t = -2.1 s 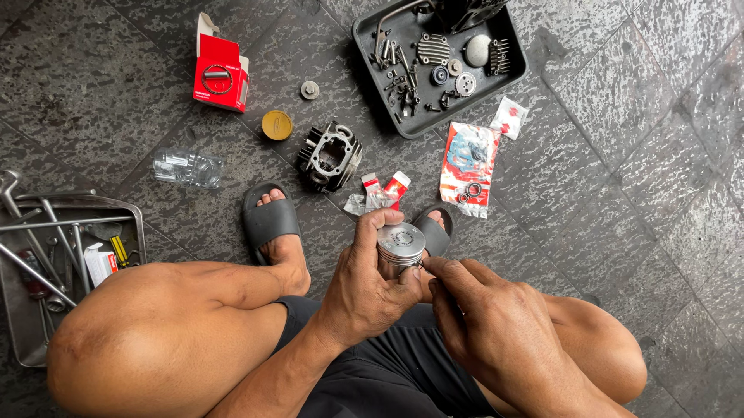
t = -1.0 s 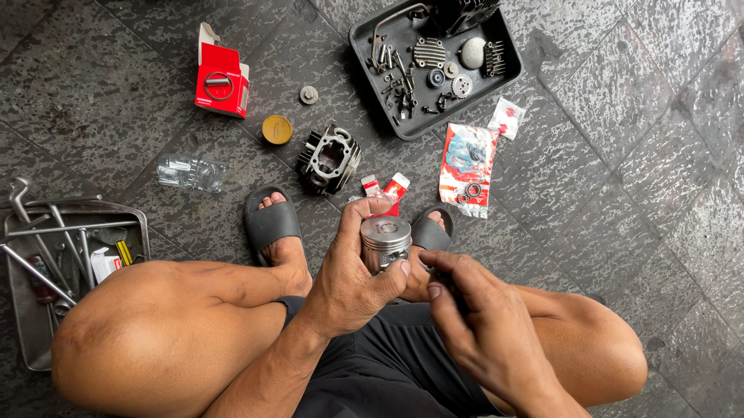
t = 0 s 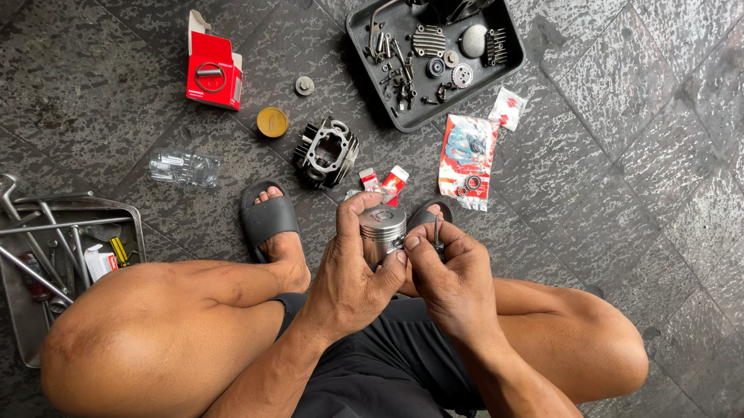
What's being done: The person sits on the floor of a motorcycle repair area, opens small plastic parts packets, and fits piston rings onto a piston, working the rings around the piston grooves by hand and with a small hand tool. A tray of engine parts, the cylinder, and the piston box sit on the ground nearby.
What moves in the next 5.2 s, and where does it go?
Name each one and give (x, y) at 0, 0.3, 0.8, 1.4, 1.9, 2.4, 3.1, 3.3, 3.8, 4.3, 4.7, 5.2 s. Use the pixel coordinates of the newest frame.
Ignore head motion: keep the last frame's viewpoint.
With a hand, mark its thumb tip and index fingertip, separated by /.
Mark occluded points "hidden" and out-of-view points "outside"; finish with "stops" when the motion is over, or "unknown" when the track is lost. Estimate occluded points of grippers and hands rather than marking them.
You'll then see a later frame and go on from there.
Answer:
silver piston: (384, 233) (387, 235) (387, 232) (378, 232) (381, 236) (395, 255) (389, 248) (387, 245) stops
small yellow and black screwdriver: (438, 242) (446, 235) (442, 234) (440, 245) (449, 251) (445, 258) (417, 260) (428, 265) (430, 256) (417, 255) stops
left hand: (403, 254)/(375, 194) (407, 252)/(381, 197) (409, 254)/(382, 197) (388, 249)/(379, 203) (386, 256)/(389, 208) (390, 276)/(387, 222) (399, 268)/(393, 223) (400, 268)/(388, 219) (396, 265)/(392, 224) (409, 264)/(398, 224) (404, 264)/(395, 220) (399, 260)/(391, 218)
right hand: (414, 237)/(409, 246) (422, 233)/(418, 241) (418, 233)/(414, 241) (410, 244)/(401, 251) (418, 259)/(418, 228) (414, 270)/(407, 242) (427, 287)/(421, 257) (426, 283)/(423, 251) (435, 274)/(423, 241) (424, 281)/(419, 246) (419, 279)/(419, 247) (421, 285)/(421, 254)

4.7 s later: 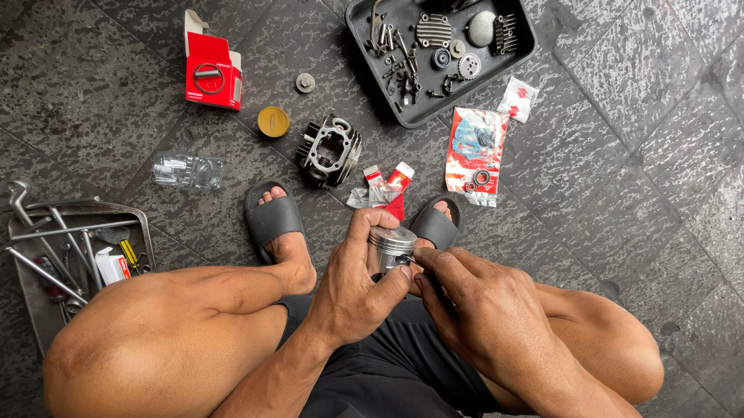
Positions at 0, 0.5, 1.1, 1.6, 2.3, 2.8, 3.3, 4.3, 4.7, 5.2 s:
silver piston: (392, 248) (390, 247) (390, 245) (389, 242) (389, 238) (396, 228) (402, 210) (398, 232) (402, 237) (396, 229)
small yellow and black screwdriver: (416, 262) (413, 263) (415, 262) (419, 262) (416, 260) (418, 242) (419, 244) (419, 247) (446, 229) (437, 240)
left hand: (406, 271)/(397, 225) (401, 267)/(392, 223) (399, 263)/(394, 220) (393, 261)/(391, 218) (399, 261)/(383, 214) (407, 244)/(389, 207) (423, 218)/(397, 182) (403, 249)/(403, 211) (405, 254)/(408, 217) (404, 250)/(400, 210)
right hand: (421, 286)/(421, 253) (423, 292)/(423, 260) (415, 282)/(418, 255) (418, 283)/(418, 254) (424, 271)/(415, 253) (419, 255)/(429, 250) (409, 232)/(431, 245) (436, 258)/(433, 246) (430, 252)/(420, 215) (422, 255)/(426, 232)

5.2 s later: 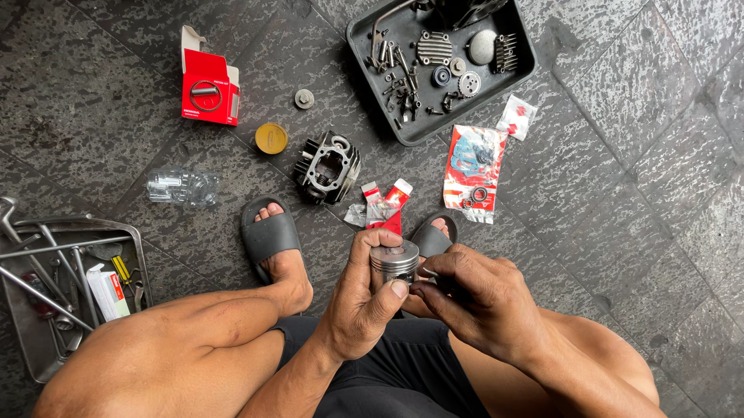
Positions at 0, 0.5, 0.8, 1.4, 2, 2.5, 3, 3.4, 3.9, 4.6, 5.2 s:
small yellow and black screwdriver: (436, 278) (437, 283) (428, 271) hidden hidden hidden hidden (450, 275) (432, 277) (422, 285) (454, 272)
left hand: (402, 286)/(398, 242) (398, 286)/(399, 237) (391, 280)/(390, 231) (406, 289)/(383, 225) (402, 292)/(393, 228) (401, 287)/(396, 228) (404, 290)/(402, 231) (408, 289)/(397, 228) (407, 286)/(399, 225) (415, 294)/(405, 227) (414, 290)/(402, 226)
right hand: (420, 291)/(425, 270) (422, 292)/(428, 272) (442, 282)/(428, 264) (421, 280)/(428, 274) (429, 280)/(432, 285) (428, 279)/(430, 276) (430, 281)/(438, 286) (429, 283)/(440, 286) (431, 287)/(438, 276) (428, 304)/(438, 281) (439, 285)/(443, 276)

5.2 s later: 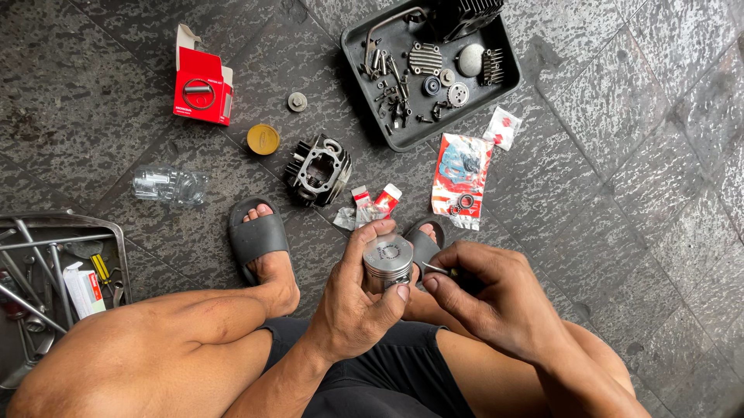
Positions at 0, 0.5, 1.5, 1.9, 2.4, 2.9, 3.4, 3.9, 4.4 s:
silver piston: (388, 261) (388, 260) (381, 256) (375, 252) (382, 255) (383, 257) (382, 257) (378, 257) (375, 256)
small yellow and black screwdriver: (443, 271) (437, 268) (438, 265) (424, 265) (409, 271) hidden hidden hidden (430, 277)
left hand: (404, 288)/(392, 226) (405, 287)/(376, 216) (391, 281)/(376, 215) (387, 276)/(365, 212) (394, 280)/(375, 215) (396, 283)/(379, 218) (395, 284)/(375, 217) (389, 287)/(374, 222) (383, 284)/(374, 225)
right hand: (428, 283)/(432, 274) (413, 275)/(411, 276) (410, 276)/(414, 270) (428, 274)/(420, 262) (418, 285)/(416, 269) (412, 283)/(418, 279) (409, 276)/(410, 274) (405, 278)/(406, 285) (410, 281)/(410, 273)

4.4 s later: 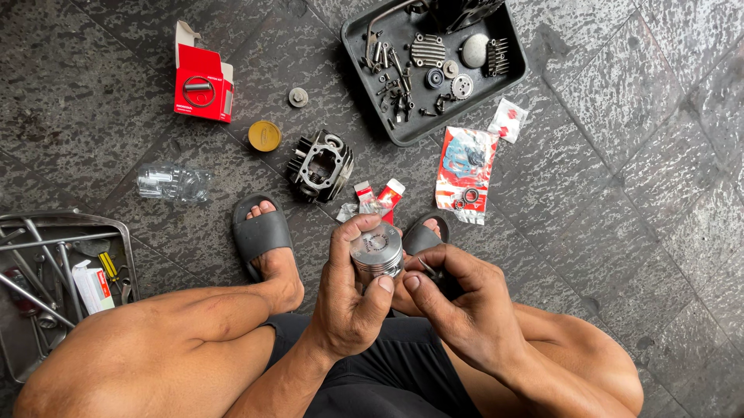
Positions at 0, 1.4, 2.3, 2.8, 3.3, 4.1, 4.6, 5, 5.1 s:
silver piston: (377, 252) (381, 248) (380, 252) (386, 254) (391, 254) (383, 249) (375, 249) (388, 252) (387, 252)
small yellow and black screwdriver: (432, 273) (433, 269) (434, 265) (434, 257) (439, 254) (437, 265) (431, 280) (446, 276) (446, 280)
left hand: (384, 281)/(375, 221) (394, 273)/(370, 219) (393, 279)/(370, 219) (401, 276)/(378, 225) (413, 282)/(381, 226) (395, 279)/(380, 215) (386, 279)/(373, 215) (402, 283)/(379, 208) (402, 283)/(376, 207)
right hand: (412, 277)/(412, 269) (410, 273)/(405, 262) (412, 270)/(411, 260) (411, 266)/(413, 269) (414, 260)/(412, 267) (412, 270)/(415, 270) (403, 275)/(405, 263) (417, 272)/(426, 267) (416, 275)/(425, 274)

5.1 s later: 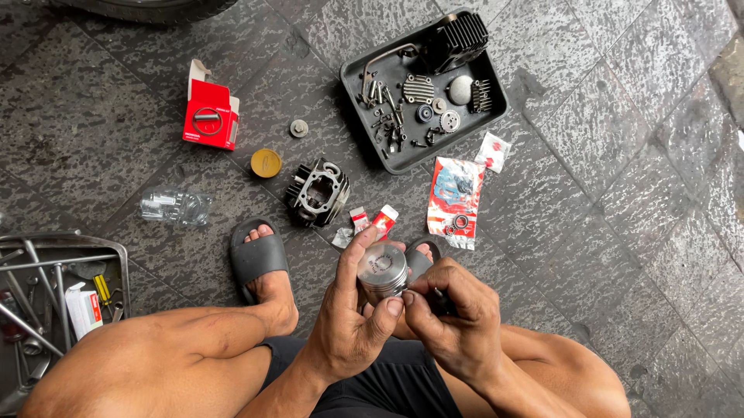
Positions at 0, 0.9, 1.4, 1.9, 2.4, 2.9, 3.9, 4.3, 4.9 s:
silver piston: (382, 271) (380, 272) (378, 270) (376, 270) (368, 273) (365, 274) (389, 276) (390, 288) (391, 280)
small yellow and black screwdriver: (438, 297) (428, 291) (410, 303) (403, 320) (423, 299) (412, 278) (424, 275) (426, 283) (426, 284)
left hand: (397, 299)/(373, 229) (377, 298)/(369, 233) (376, 290)/(368, 235) (383, 289)/(371, 236) (372, 286)/(367, 241) (372, 293)/(359, 243) (387, 299)/(380, 252) (387, 313)/(383, 262) (389, 315)/(380, 259)
right hand: (410, 292)/(418, 291) (411, 296)/(411, 287) (406, 305)/(403, 277) (402, 320)/(399, 285) (418, 323)/(402, 276) (400, 286)/(399, 253) (403, 286)/(398, 263) (399, 301)/(394, 265) (402, 303)/(402, 261)

